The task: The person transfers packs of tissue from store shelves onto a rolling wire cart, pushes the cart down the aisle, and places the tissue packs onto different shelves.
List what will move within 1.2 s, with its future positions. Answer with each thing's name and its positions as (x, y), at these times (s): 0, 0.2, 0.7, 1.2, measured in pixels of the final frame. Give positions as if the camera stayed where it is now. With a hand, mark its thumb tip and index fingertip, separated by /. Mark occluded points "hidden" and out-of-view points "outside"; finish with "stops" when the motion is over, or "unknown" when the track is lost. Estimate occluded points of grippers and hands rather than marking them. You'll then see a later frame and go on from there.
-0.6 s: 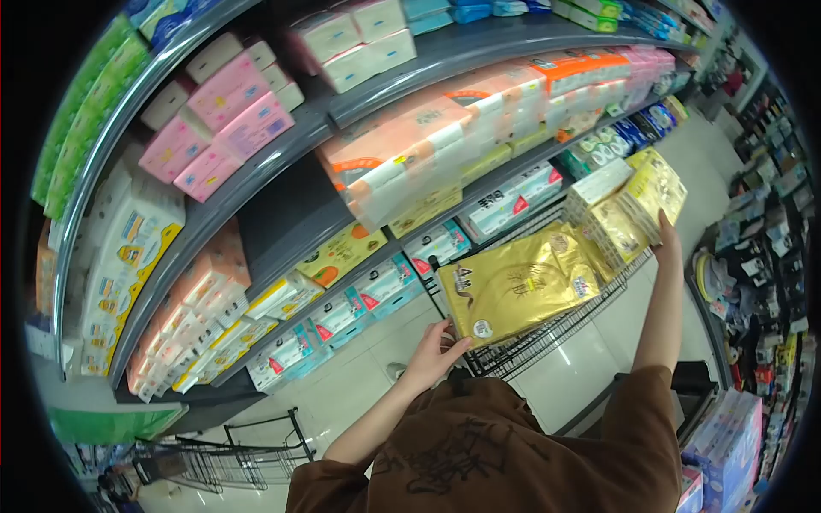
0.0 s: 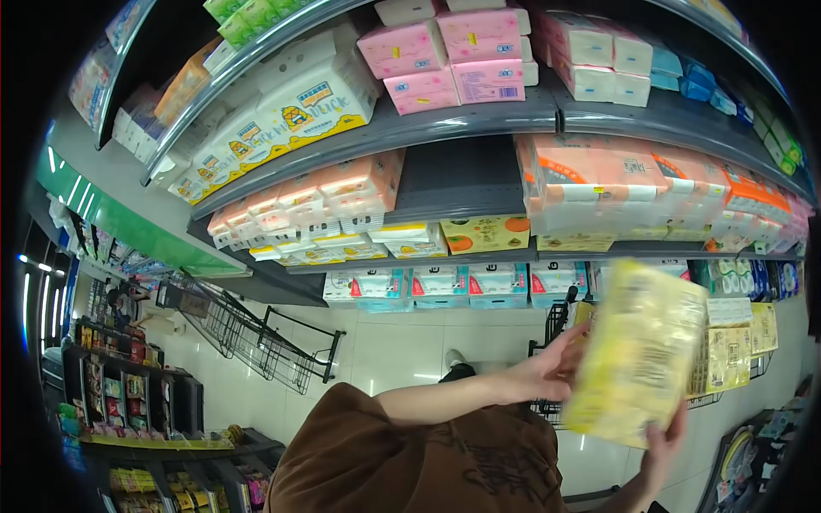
yellow tissue multipack: (635, 353) (552, 331) (464, 317) (479, 305)
yellow tissue multipack: (729, 358) (729, 358) (720, 365) (605, 329)
left hand: (572, 380)/(583, 325) (528, 360)/(524, 321) (451, 341)/(450, 325) (449, 308)/(447, 290)
right hand: (657, 429)/(673, 392) (719, 385)/(730, 378) (721, 389)/(718, 388) (607, 403)/(627, 379)

